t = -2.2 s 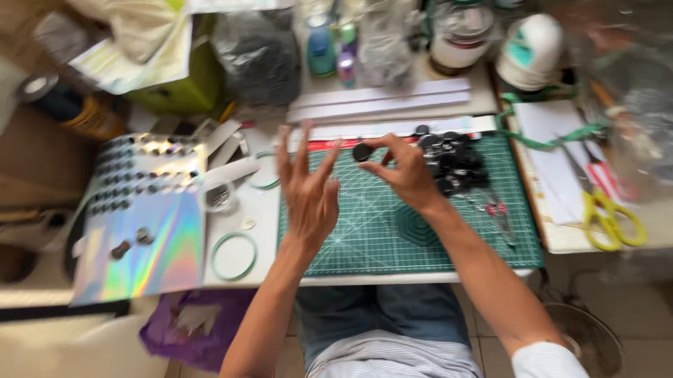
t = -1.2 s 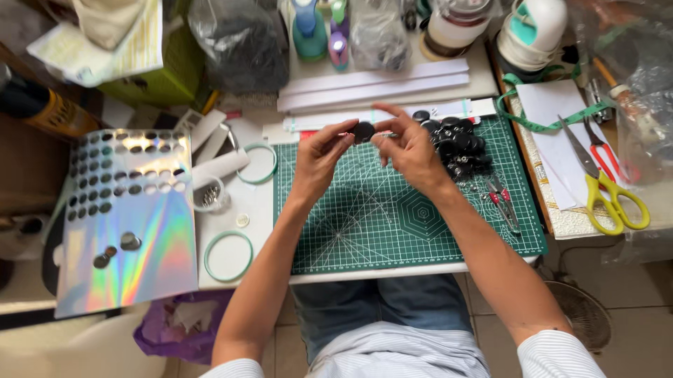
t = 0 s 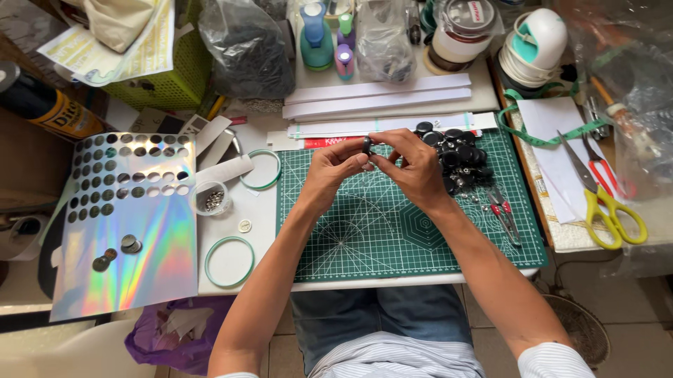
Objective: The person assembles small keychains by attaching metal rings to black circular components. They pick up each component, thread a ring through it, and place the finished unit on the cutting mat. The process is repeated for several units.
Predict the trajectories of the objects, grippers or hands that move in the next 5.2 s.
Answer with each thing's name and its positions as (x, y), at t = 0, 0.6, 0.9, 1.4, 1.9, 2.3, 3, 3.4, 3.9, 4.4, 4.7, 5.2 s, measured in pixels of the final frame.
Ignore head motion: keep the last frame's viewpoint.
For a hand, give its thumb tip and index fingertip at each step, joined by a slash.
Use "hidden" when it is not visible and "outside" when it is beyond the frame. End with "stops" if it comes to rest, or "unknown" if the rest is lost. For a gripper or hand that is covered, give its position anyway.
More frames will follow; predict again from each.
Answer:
black retractable badge reel: (367, 145) (365, 148) (365, 150) (363, 148) (330, 140) (350, 203) (378, 217) (376, 233) (390, 233) (392, 231) (373, 242) (372, 249)
left hand: (366, 155)/(370, 140) (364, 161)/(366, 143) (365, 162)/(366, 142) (362, 162)/(364, 142) (341, 151)/(332, 133) (363, 213)/(343, 189) (390, 231)/(372, 205) (371, 247)/(366, 220) (394, 253)/(387, 216) (392, 260)/(375, 222) (372, 271)/(355, 240) (353, 250)/(354, 232)
right hand: (372, 157)/(370, 134) (371, 163)/(370, 139) (372, 162)/(369, 138) (370, 163)/(368, 139) (372, 153)/(373, 133) (401, 133)/(390, 127) (393, 218)/(384, 207) (387, 241)/(381, 223) (404, 238)/(393, 219) (392, 246)/(388, 222) (369, 253)/(375, 231) (369, 262)/(376, 230)

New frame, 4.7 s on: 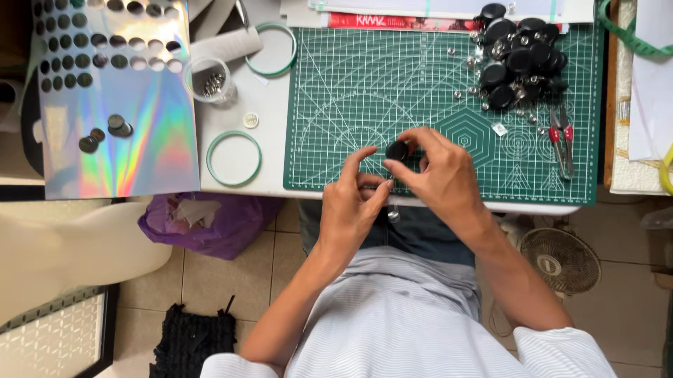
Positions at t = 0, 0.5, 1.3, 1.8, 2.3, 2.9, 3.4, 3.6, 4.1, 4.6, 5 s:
black retractable badge reel: (396, 151) (394, 159) (393, 166) (394, 169) (395, 171) (394, 173) (394, 168) (394, 164) (395, 154) stops
left hand: (390, 183)/(376, 147) (373, 158)/(377, 137) (387, 174)/(382, 151) (388, 179)/(382, 154) (385, 180)/(383, 156) (386, 181)/(383, 157) (384, 179)/(382, 152) (386, 176)/(385, 149) (378, 173)/(373, 138) (337, 203)/(300, 182) (341, 186)/(296, 148)
right hand: (389, 163)/(401, 139) (388, 173)/(403, 138) (405, 179)/(407, 156) (406, 184)/(406, 160) (406, 186)/(406, 163) (406, 188)/(406, 165) (410, 183)/(410, 159) (412, 177)/(411, 153) (435, 160)/(443, 143) (449, 233)/(468, 201) (436, 203)/(460, 172)

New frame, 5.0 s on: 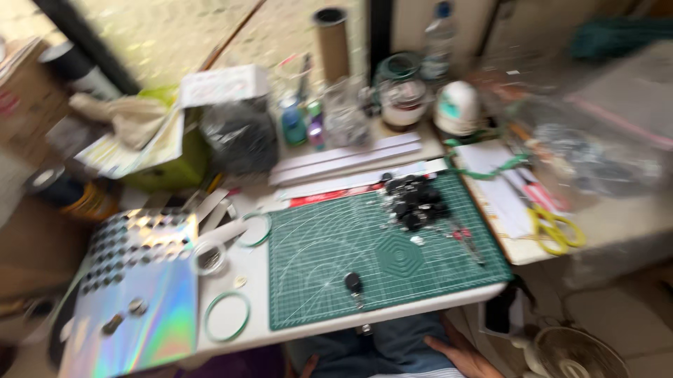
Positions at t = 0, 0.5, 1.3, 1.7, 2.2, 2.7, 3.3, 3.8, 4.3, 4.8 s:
left hand: (324, 331)/(279, 305) (321, 332)/(287, 308) (318, 347)/(293, 322) (316, 358)/(300, 365) (349, 358)/(332, 263) (334, 258)/(326, 245) (335, 258)/(325, 247) (327, 272)/(319, 259) (326, 267)/(319, 255) (334, 252)/(331, 230)
right hand: (413, 325)/(426, 293) (419, 325)/(425, 301) (420, 323)/(429, 299) (434, 340)/(444, 319) (432, 327)/(412, 267) (393, 254)/(385, 247) (397, 249)/(392, 242) (474, 221)/(438, 210) (384, 270)/(375, 257) (379, 258)/(375, 251)

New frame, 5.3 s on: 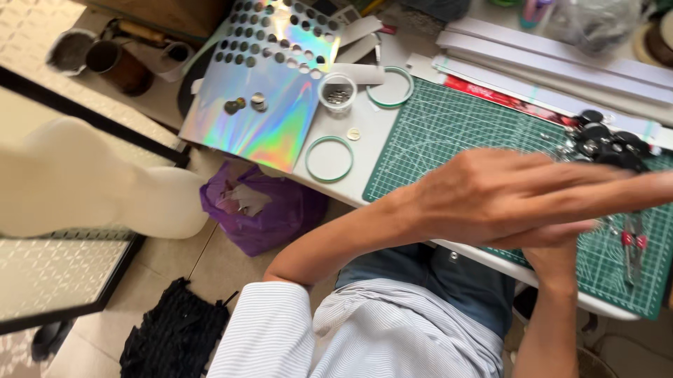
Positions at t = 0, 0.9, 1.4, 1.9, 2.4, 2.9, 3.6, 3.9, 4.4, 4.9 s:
left hand: (572, 231)/(623, 191) (228, 114)/(219, 101) (249, 110)/(235, 96) (246, 111)/(236, 102) (245, 109)/(238, 103) (246, 112)/(238, 103) (243, 104)/(239, 96) (236, 99)/(224, 88) (246, 102)/(236, 84) (243, 101)/(234, 88)
right hand: (516, 202)/(528, 192) (512, 196)/(510, 190) (598, 258)/(562, 224) (547, 258)/(525, 232) (545, 256)/(525, 232) (542, 256)/(522, 232) stops

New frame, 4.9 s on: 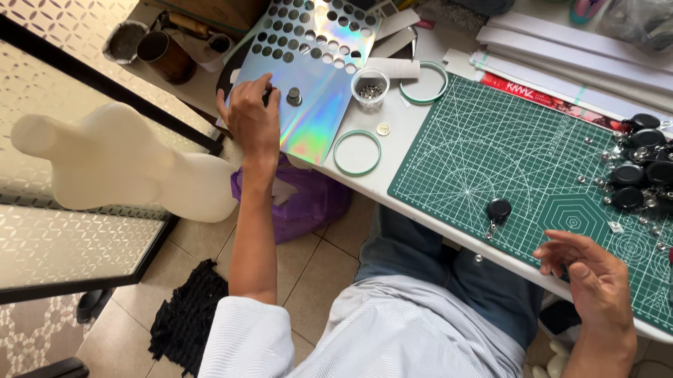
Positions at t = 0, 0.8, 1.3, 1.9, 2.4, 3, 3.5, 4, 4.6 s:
small dark round sticker: (266, 96) (266, 91) (266, 88) (268, 84) (459, 164) (563, 266) (555, 263) (548, 257) (542, 259)
left hand: (278, 93)/(271, 80) (267, 71)/(264, 62) (277, 83)/(270, 76) (280, 82)/(274, 76) (451, 169)/(451, 150) (555, 269)/(558, 259) (541, 260)/(556, 252) (531, 250)/(541, 247) (523, 257)/(528, 251)
right hand: (573, 265)/(553, 238) (571, 266)/(552, 236) (570, 265)/(550, 235) (569, 265)/(546, 235) (568, 243)/(557, 230) (564, 274)/(570, 263) (563, 270)/(563, 261) (552, 268)/(560, 254) (542, 270)/(552, 252)

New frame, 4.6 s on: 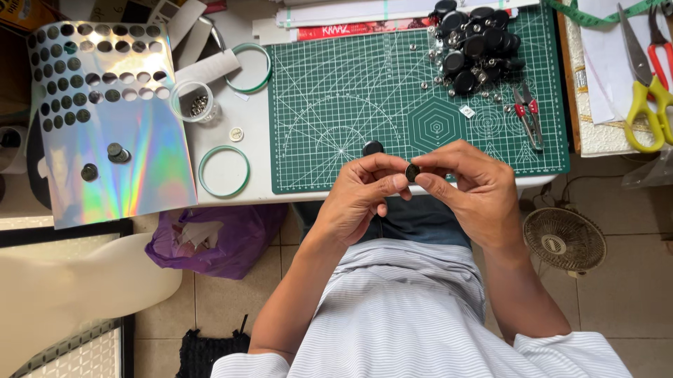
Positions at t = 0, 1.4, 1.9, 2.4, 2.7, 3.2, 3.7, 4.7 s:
small dark round sticker: (412, 172) (401, 174) stops
left hand: (402, 178)/(407, 168) (391, 176)/(395, 168) (392, 177)/(396, 169) (390, 177)/(394, 170) (390, 176)/(394, 172) stops
right hand: (420, 181)/(419, 160) (406, 183)/(406, 171) (407, 185)/(406, 173) stops

